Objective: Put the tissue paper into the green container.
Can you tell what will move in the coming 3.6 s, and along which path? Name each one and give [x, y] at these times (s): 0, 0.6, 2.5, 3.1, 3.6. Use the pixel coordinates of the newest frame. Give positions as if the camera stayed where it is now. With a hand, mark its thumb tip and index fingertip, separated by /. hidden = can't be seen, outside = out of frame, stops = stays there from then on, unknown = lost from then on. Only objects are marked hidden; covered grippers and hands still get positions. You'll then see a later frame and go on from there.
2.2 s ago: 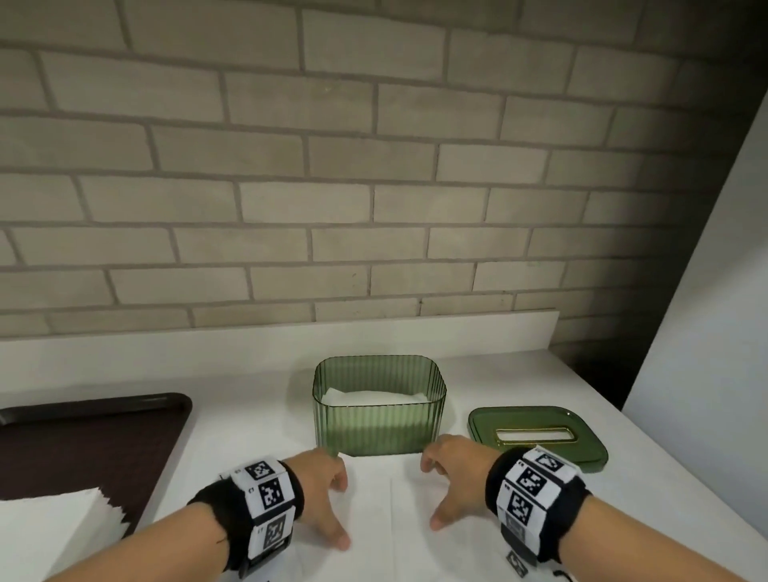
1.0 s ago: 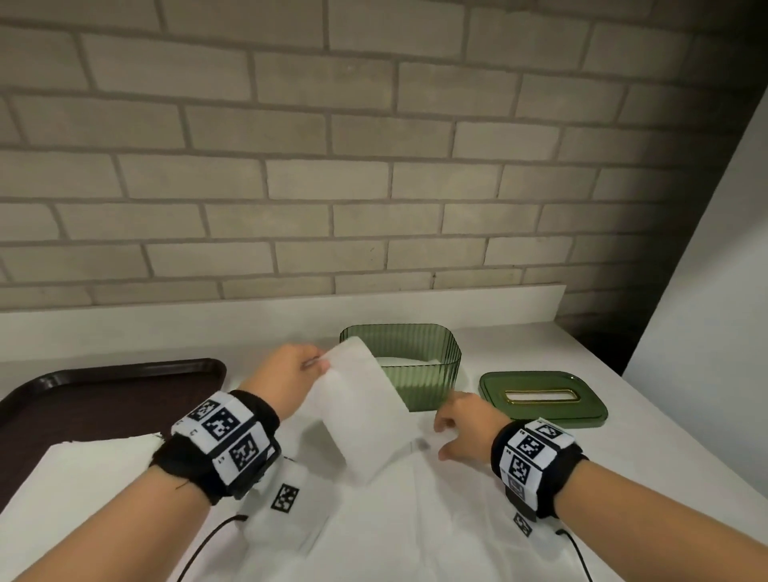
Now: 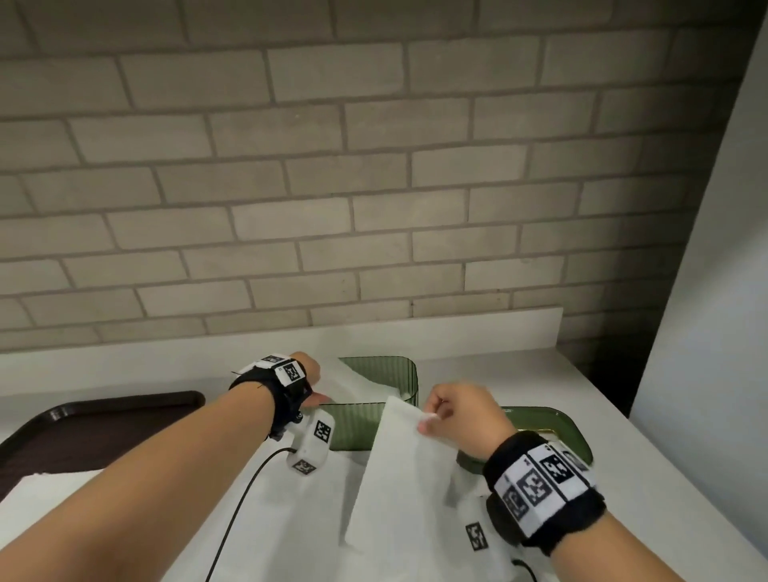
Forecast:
white tissue sheet: [352, 383] [371, 388] [361, 391] [393, 394] [393, 397]
white tissue sheet: [400, 480] [438, 332] [388, 329] [428, 320] [436, 319]
left hand: [337, 364]/[314, 382] [329, 379]/[325, 378] [317, 373]/[311, 372] [387, 402]/[373, 400] [399, 382]/[387, 382]
right hand: [418, 425]/[425, 421] [483, 324]/[480, 313] [427, 330]/[424, 321] [473, 324]/[468, 303] [481, 331]/[473, 309]

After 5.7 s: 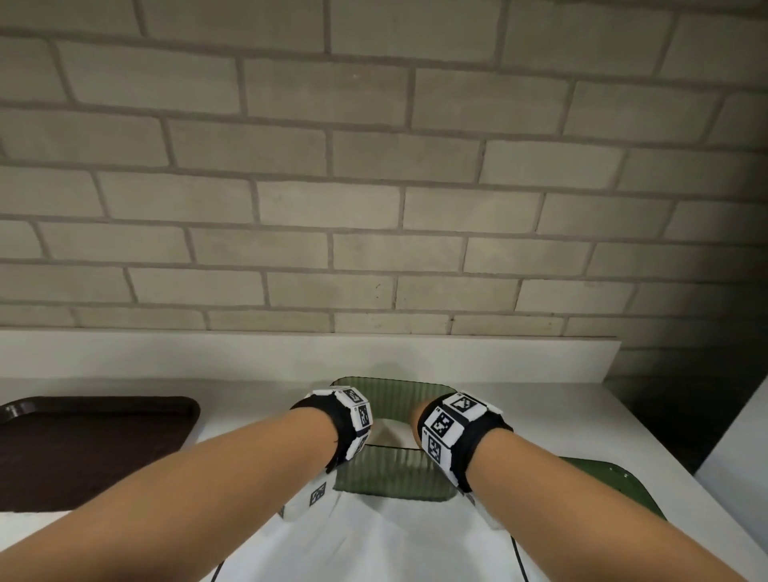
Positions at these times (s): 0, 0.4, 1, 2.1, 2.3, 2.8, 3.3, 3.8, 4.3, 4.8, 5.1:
white tissue sheet: hidden hidden hidden hidden hidden outside outside outside outside outside [443, 433]

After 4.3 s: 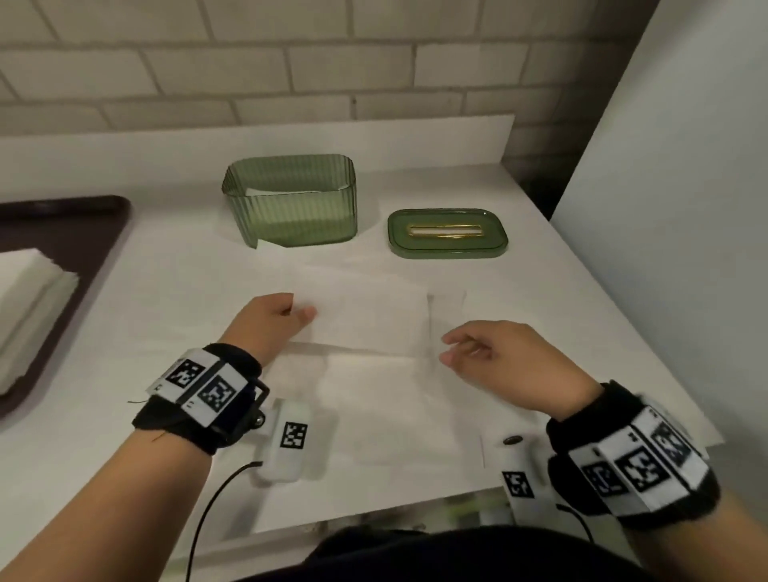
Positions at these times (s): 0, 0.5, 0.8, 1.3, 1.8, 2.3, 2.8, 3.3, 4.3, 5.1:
white tissue sheet: [361, 312] [336, 278] [319, 168] [290, 172] [293, 182] [293, 193] [293, 193] [293, 193] hidden hidden
white tissue sheet: hidden hidden hidden hidden hidden [228, 364] [222, 354] [163, 309] [286, 161] [299, 188]
white tissue sheet: hidden hidden hidden hidden hidden hidden [390, 387] [390, 387] [430, 254] [424, 252]
left hand: [314, 306]/[292, 327] [234, 288]/[253, 299] [189, 316]/[210, 316] [191, 371]/[186, 333] [197, 359]/[188, 325] [200, 355]/[190, 341] [176, 343]/[156, 344] [112, 270]/[96, 275] [233, 159]/[232, 163] [258, 184]/[252, 183]
right hand: [439, 353]/[439, 338] [372, 261]/[375, 243] [350, 163]/[355, 158] [313, 128]/[331, 162] [311, 174]/[329, 186] [312, 156]/[306, 161] [366, 356]/[346, 336] [373, 372]/[348, 347] [452, 209]/[431, 193] [446, 210]/[423, 189]

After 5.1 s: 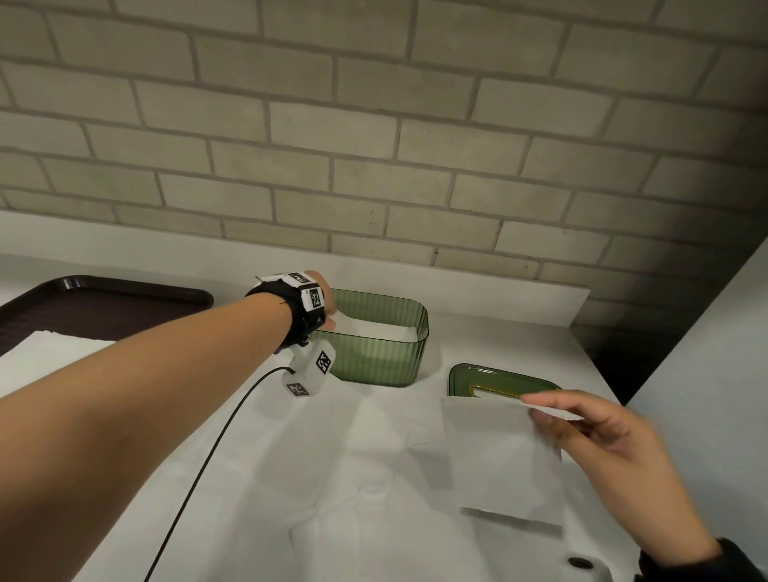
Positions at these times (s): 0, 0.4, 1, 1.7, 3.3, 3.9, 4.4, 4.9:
white tissue sheet: [504, 460] [497, 432] [389, 343] [366, 318] hidden [362, 342] stops
white tissue sheet: hidden hidden hidden hidden hidden hidden [445, 512] [442, 493]
left hand: [336, 320]/[329, 315] [351, 308]/[318, 310] [392, 293]/[385, 296] [327, 298]/[320, 289] unknown
right hand: [539, 423]/[523, 407] [522, 385]/[512, 379] [397, 326]/[411, 309] [407, 308]/[411, 287] unknown

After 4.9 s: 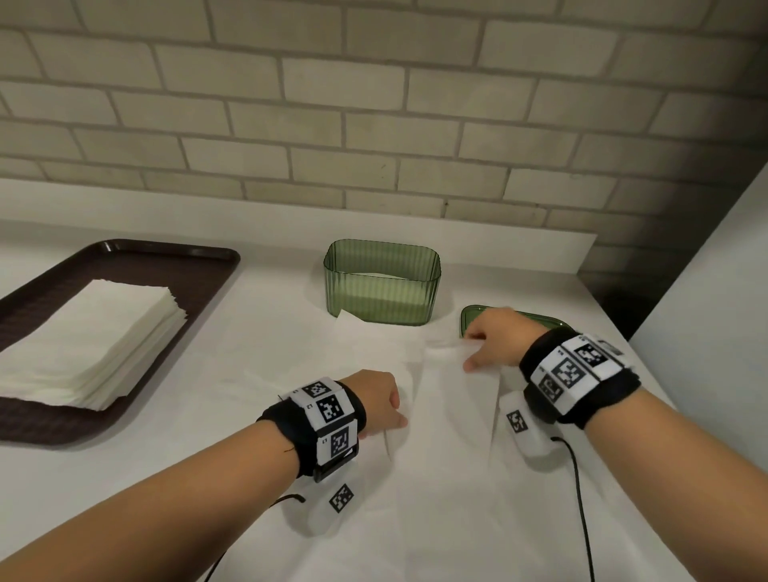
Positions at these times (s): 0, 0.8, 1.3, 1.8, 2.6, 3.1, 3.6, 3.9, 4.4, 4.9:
white tissue sheet: [456, 402] [394, 237] [379, 269] hidden hidden hidden hidden hidden hidden hidden
white tissue sheet: [426, 486] [427, 465] [369, 346] [367, 241] [378, 268] [380, 277] [385, 277] [380, 282] stops
left hand: [406, 422]/[395, 410] [425, 417]/[423, 403] [331, 302]/[332, 308] [325, 245]/[320, 249] [349, 268]/[337, 245] [364, 276]/[361, 261] [365, 271]/[353, 270] [381, 269]/[377, 273] [360, 425]/[357, 404] [362, 446]/[360, 412]
right hand: [465, 364]/[465, 353] [428, 249]/[431, 239] [401, 272]/[407, 265] [401, 230]/[409, 240] [421, 266]/[418, 263] [391, 302]/[389, 280] [416, 271]/[409, 266] [399, 261]/[393, 261] [415, 434]/[413, 403] [428, 450]/[430, 412]

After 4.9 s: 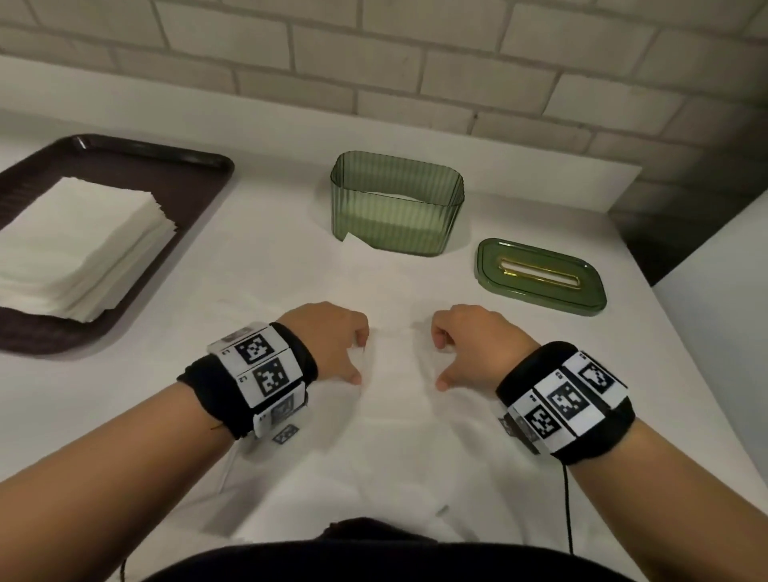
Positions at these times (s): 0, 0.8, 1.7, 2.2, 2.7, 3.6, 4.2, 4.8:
white tissue sheet: [398, 378] [427, 361] [524, 223] [486, 103] [410, 117] [390, 170] [383, 187] [373, 179]
white tissue sheet: hidden hidden [421, 432] [395, 366] [299, 308] [242, 278] [228, 262] [252, 234]
left hand: [366, 376]/[365, 341] [362, 338]/[356, 340] [410, 383]/[382, 359] [377, 321]/[364, 322] [251, 277]/[258, 296] [189, 287]/[239, 304] [188, 288]/[238, 281] [205, 234]/[263, 238]
right hand: [433, 384]/[439, 347] [461, 330]/[472, 322] [598, 197]/[589, 204] [562, 78]/[551, 84] [463, 64]/[457, 62] [421, 162]/[420, 170] [406, 171]/[415, 160] [378, 183]/[432, 217]

